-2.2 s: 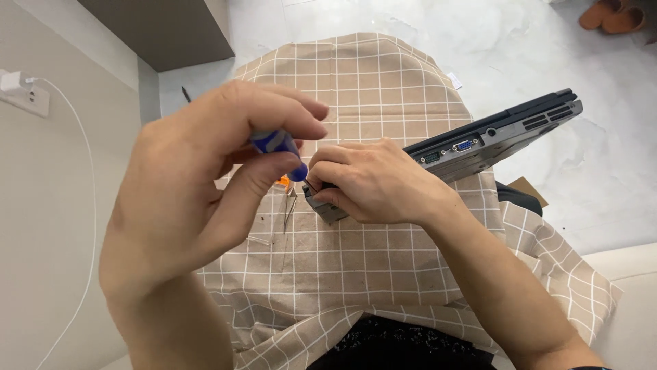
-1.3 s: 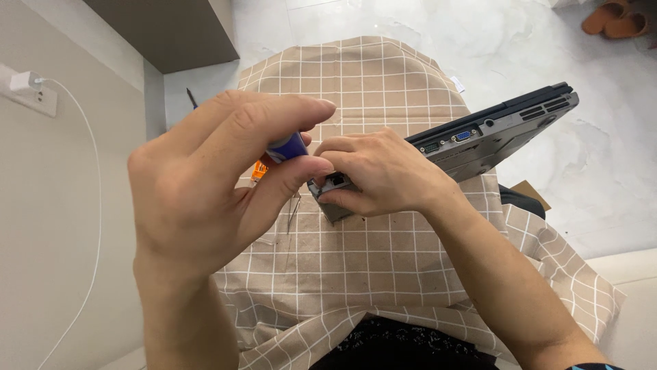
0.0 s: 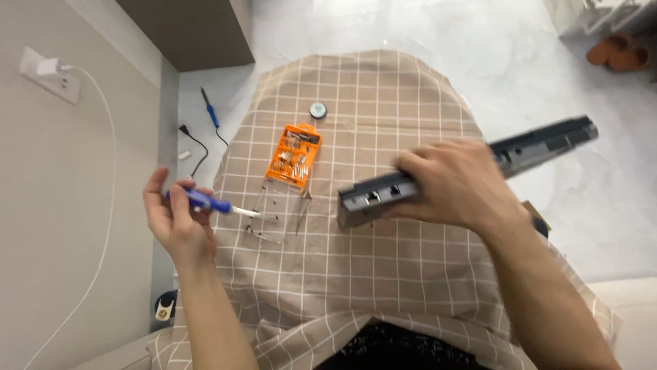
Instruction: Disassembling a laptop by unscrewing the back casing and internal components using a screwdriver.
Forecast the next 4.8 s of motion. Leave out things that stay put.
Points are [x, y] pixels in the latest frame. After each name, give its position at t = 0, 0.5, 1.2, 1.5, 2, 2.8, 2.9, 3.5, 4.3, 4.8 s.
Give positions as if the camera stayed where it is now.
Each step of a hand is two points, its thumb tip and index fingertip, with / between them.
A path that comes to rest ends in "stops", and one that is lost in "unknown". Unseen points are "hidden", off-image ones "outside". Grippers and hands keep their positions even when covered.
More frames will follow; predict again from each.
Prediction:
gray laptop: [472, 171] [471, 212] [485, 204] [485, 206] [493, 214] [475, 219] [481, 224] [478, 228] [446, 223] [420, 230]
blue-handled screwdriver: [214, 205] [304, 213] [342, 197] [289, 194] [213, 231] [261, 272] [298, 263] [319, 259] [305, 214] [315, 197]
left hand: [168, 183]/[158, 171] [307, 194]/[307, 175] [322, 186]/[317, 191] [253, 195]/[253, 190] [172, 235]/[175, 238] [314, 278]/[276, 236] [378, 294]/[326, 226] [379, 286]/[343, 237] [330, 207]/[319, 195] [334, 190]/[323, 206]
right hand: [398, 209]/[405, 170] [451, 239]/[452, 234] [447, 245]/[456, 230] [444, 249]/[452, 227] [423, 248]/[443, 207] [380, 229]/[416, 193] [380, 240]/[420, 206] [383, 259]/[416, 209] [523, 125]/[489, 153] [472, 167]/[474, 181]

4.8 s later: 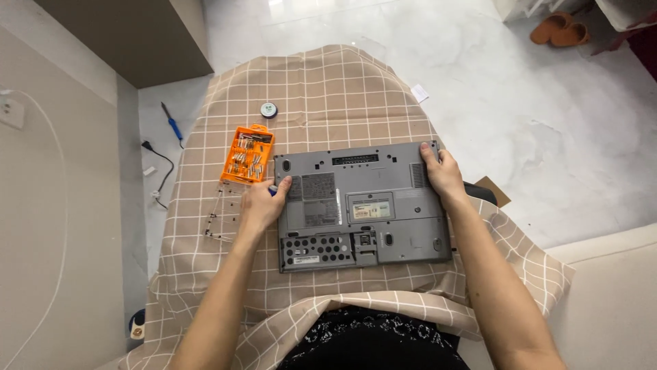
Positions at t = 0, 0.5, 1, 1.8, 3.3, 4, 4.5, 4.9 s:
gray laptop: [361, 208] [358, 209] [349, 195] stops
blue-handled screwdriver: [273, 191] [269, 194] [312, 209] hidden hidden [317, 180] [334, 183] [297, 214]
left hand: [290, 182]/[282, 200] [292, 193]/[293, 190] [332, 211]/[314, 204] [336, 191]/[348, 188] [356, 183]/[338, 200] [291, 166]/[288, 191] [338, 195]/[328, 188] [294, 227]/[279, 235]
right hand: [416, 146]/[424, 160] [410, 160]/[425, 159] [354, 165]/[358, 142] [354, 166]/[360, 143] [375, 192]/[371, 164] [370, 196]/[371, 177] [370, 195]/[371, 175] [370, 189]/[371, 170]

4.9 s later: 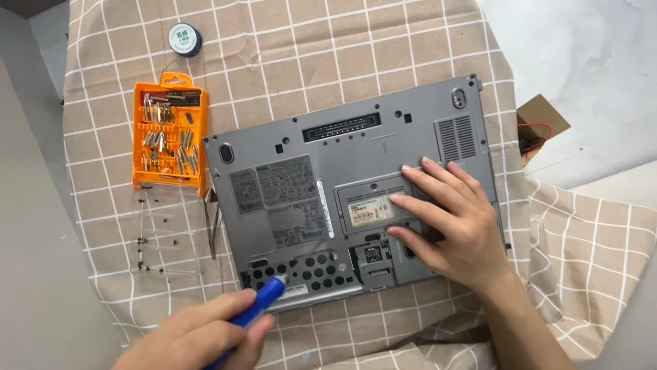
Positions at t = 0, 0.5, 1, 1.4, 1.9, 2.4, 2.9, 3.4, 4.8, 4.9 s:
gray laptop: [355, 193] [364, 219] [367, 212] [363, 204] [361, 206] [357, 213] [329, 288] stops
blue-handled screwdriver: [267, 294] [199, 218] [127, 208] [85, 221] [92, 192] hidden hidden hidden hidden hidden
left hand: [262, 331]/[239, 349] [210, 238]/[177, 241] [120, 253]/[68, 247] [77, 246]/outside [99, 203]/[37, 209] [134, 180]/[118, 148] [145, 144]/[131, 94] [119, 114]/[130, 137] [133, 119]/[156, 137] [138, 124]/[152, 148]
right hand: [390, 232]/[392, 201] [327, 169]/[339, 110] [320, 119]/[328, 114] [326, 111]/[329, 109] [330, 113]/[333, 109] [325, 116]/[335, 113] [183, 156]/[197, 156] [177, 169]/[174, 134] [179, 141]/[199, 139] [193, 138]/[208, 147]

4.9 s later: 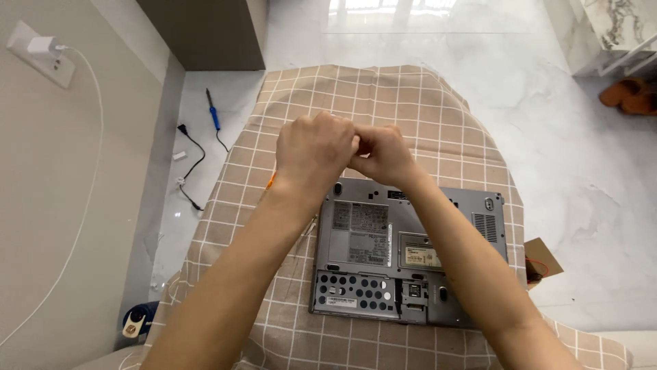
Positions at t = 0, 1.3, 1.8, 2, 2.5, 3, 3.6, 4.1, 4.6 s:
blue-handled screwdriver: hidden hidden hidden hidden [347, 128] [338, 142] [328, 158] [316, 153] [308, 150]
left hand: [333, 132]/[330, 147] [347, 132]/[326, 133] [340, 120]/[335, 134] [334, 135]/[341, 136] [342, 142]/[341, 127] [369, 119]/[328, 122] [337, 129]/[308, 132] [323, 115]/[290, 128] [314, 114]/[279, 127]
right hand: [343, 152]/[354, 157] [324, 162]/[337, 161] [332, 161]/[345, 153] [341, 162]/[342, 160] [343, 162]/[348, 153] [331, 156]/[345, 158] [336, 182]/[331, 175] [331, 173]/[329, 172] [319, 180]/[319, 174]

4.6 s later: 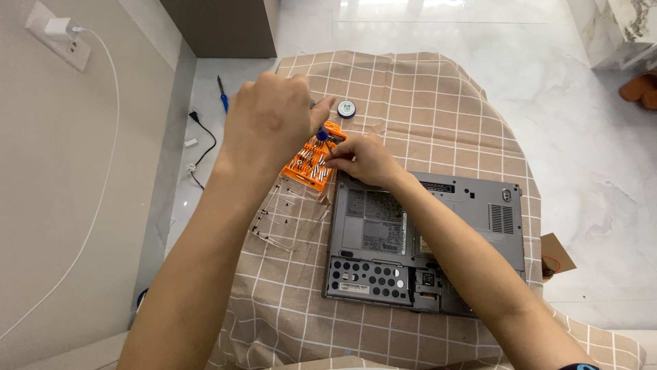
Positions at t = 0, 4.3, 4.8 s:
blue-handled screwdriver: [322, 134] [445, 250] [447, 249]
left hand: [330, 96]/[294, 110] [108, 354]/[104, 322] [440, 276]/[460, 269]
right hand: [331, 167]/[330, 161] [434, 244]/[434, 242] [426, 245]/[428, 221]

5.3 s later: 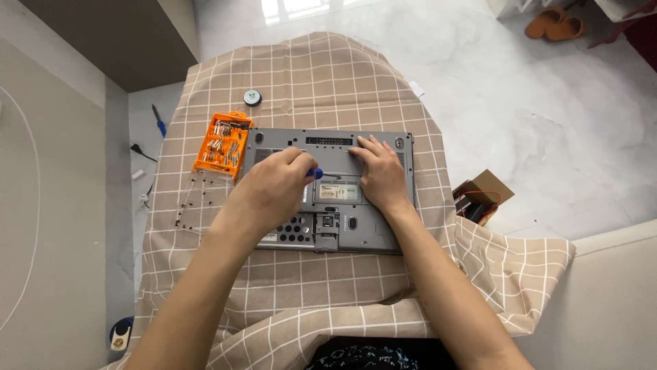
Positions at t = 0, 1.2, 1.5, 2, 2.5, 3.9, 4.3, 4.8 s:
blue-handled screwdriver: [316, 174] [327, 170] [329, 172] [333, 175] [336, 178] [342, 150] [345, 140] [346, 147]
left hand: [310, 175]/[313, 168] [309, 165]/[317, 166] [308, 164]/[317, 167] [334, 158]/[339, 148] [342, 155]/[344, 153] [361, 157]/[348, 140] [350, 127]/[361, 114] [357, 136]/[367, 125]
right hand: [367, 159]/[350, 151] [365, 157]/[347, 149] [365, 156]/[347, 149] [327, 175]/[339, 159] [338, 175]/[340, 169] [332, 173]/[343, 157] [345, 153]/[342, 147] [345, 162]/[340, 159]

